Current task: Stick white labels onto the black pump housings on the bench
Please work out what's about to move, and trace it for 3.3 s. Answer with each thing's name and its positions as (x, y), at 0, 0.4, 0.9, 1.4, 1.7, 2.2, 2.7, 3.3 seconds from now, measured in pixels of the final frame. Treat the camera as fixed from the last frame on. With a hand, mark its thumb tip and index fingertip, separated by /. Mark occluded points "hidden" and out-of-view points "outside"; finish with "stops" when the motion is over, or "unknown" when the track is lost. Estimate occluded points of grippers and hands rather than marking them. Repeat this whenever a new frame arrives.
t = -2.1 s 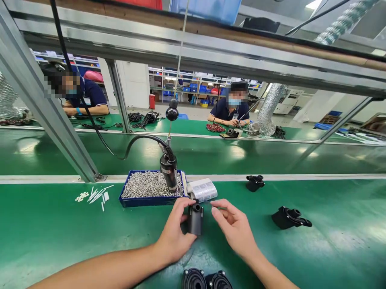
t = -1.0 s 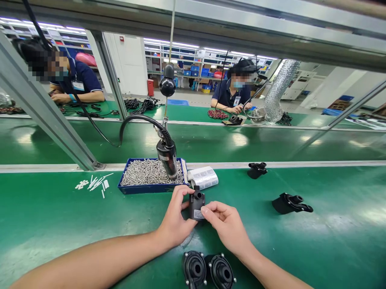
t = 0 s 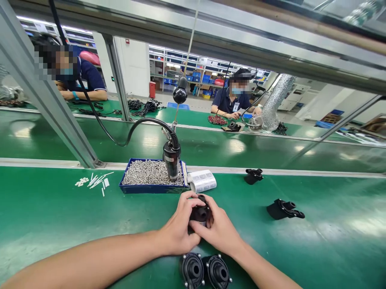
black pump housing: (200, 214) (202, 238) stops
roll of white labels: (202, 181) (202, 181) (201, 187) (205, 187) (207, 187) (207, 188) (206, 190) (204, 194)
left hand: (196, 230)/(204, 206) (198, 212)/(201, 205) (204, 203)/(213, 194) (206, 193)/(205, 186) (204, 188)/(207, 184) (206, 185)/(208, 183) (205, 182)/(205, 184) (207, 184)/(206, 185)
right hand: (194, 222)/(193, 199) (215, 198)/(210, 193) (212, 184)/(213, 177) (210, 190)/(209, 185) (213, 187)/(213, 185) (216, 184)/(217, 188) (218, 185)/(216, 187) (218, 187)/(218, 175)

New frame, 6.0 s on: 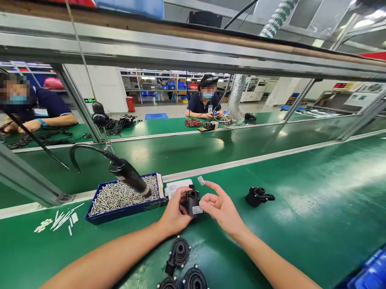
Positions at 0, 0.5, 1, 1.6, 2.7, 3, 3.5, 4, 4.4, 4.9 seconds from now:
black pump housing: (192, 202) (193, 202) (193, 202) (192, 202) (196, 249) stops
black pump housing: (257, 197) (257, 197) (257, 197) (257, 197) (257, 197) (238, 193) (203, 205) (198, 205) (193, 199) (194, 201)
small white label: (201, 181) (202, 181) (201, 182) (199, 184) (254, 160) (239, 169) (203, 181) (202, 178) (200, 180) (194, 211)
left hand: (196, 213)/(192, 193) (199, 213)/(193, 193) (199, 213)/(193, 193) (198, 212)/(193, 193) (196, 211)/(206, 215) (199, 211)/(200, 203) (197, 214)/(199, 191) (199, 225)/(199, 194) (195, 213)/(191, 192) (199, 213)/(190, 194)
right hand: (200, 200)/(203, 183) (197, 201)/(202, 184) (197, 201)/(203, 185) (196, 204)/(202, 189) (238, 183)/(250, 165) (228, 192)/(240, 171) (204, 212)/(203, 181) (198, 204)/(203, 180) (203, 195)/(203, 184) (193, 203)/(204, 212)

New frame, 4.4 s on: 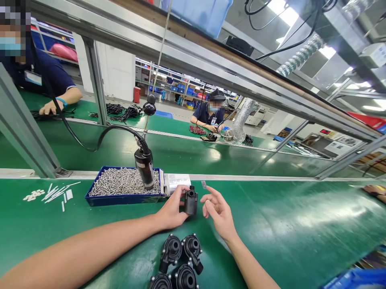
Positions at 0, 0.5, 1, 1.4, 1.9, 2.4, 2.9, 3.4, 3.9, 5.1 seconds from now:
small white label: (204, 185) (194, 212) (192, 212) (192, 212) (192, 212) (193, 212) (193, 211) (192, 209) (198, 212) (193, 210)
right hand: (206, 199)/(204, 189) (196, 204)/(201, 215) (195, 204)/(200, 216) (194, 205)/(199, 216) (194, 205)/(198, 216) (195, 212)/(195, 211) (202, 200)/(204, 205) (195, 206)/(198, 214) (202, 211)/(204, 218) (196, 207)/(200, 215)

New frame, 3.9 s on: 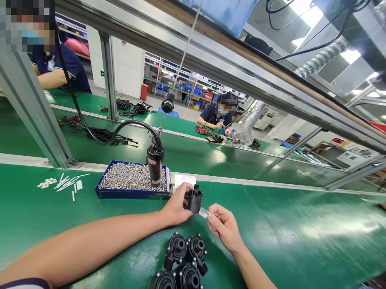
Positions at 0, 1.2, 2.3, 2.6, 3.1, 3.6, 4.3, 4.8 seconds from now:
right hand: (208, 212)/(209, 219) (203, 208)/(205, 216) (206, 210)/(208, 218) (205, 208)/(207, 217) stops

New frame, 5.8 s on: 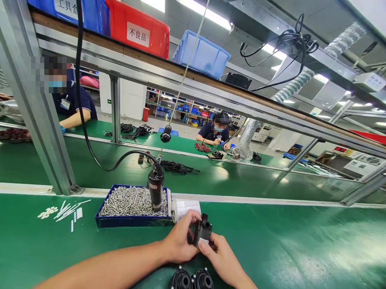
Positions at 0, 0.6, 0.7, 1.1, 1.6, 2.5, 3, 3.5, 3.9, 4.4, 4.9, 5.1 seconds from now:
black pump housing: (203, 231) (202, 233) (204, 236) (203, 241) (204, 242) (205, 245) (205, 245) (205, 244) stops
left hand: (202, 247)/(201, 225) (200, 246)/(201, 225) (198, 248)/(203, 229) (204, 267)/(208, 231) (204, 267)/(209, 236) (203, 269)/(211, 241) (204, 268)/(212, 241) (204, 269)/(211, 241) (202, 267)/(211, 241) (204, 268)/(211, 240) (201, 262)/(211, 242) (201, 258)/(211, 243)
right hand: (196, 239)/(195, 247) (197, 237)/(201, 244) (195, 239)/(200, 244) (194, 242)/(199, 244) (199, 250)/(203, 247) (203, 258)/(213, 258) (203, 257)/(214, 258) (202, 258)/(212, 258) (204, 258)/(213, 257) stops

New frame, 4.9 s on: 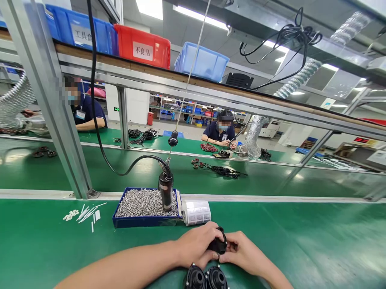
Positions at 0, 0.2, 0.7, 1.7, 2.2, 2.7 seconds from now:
black pump housing: (219, 243) (219, 242) (216, 244) (214, 250) (213, 253) (223, 265)
left hand: (214, 260)/(223, 240) (213, 257)/(223, 242) (218, 259)/(222, 239) (190, 247)/(193, 237) outside/(203, 282) outside
right hand: (218, 259)/(226, 254) (218, 258)/(226, 253) (218, 256)/(225, 252) (217, 266)/(222, 260) outside/(211, 232) outside

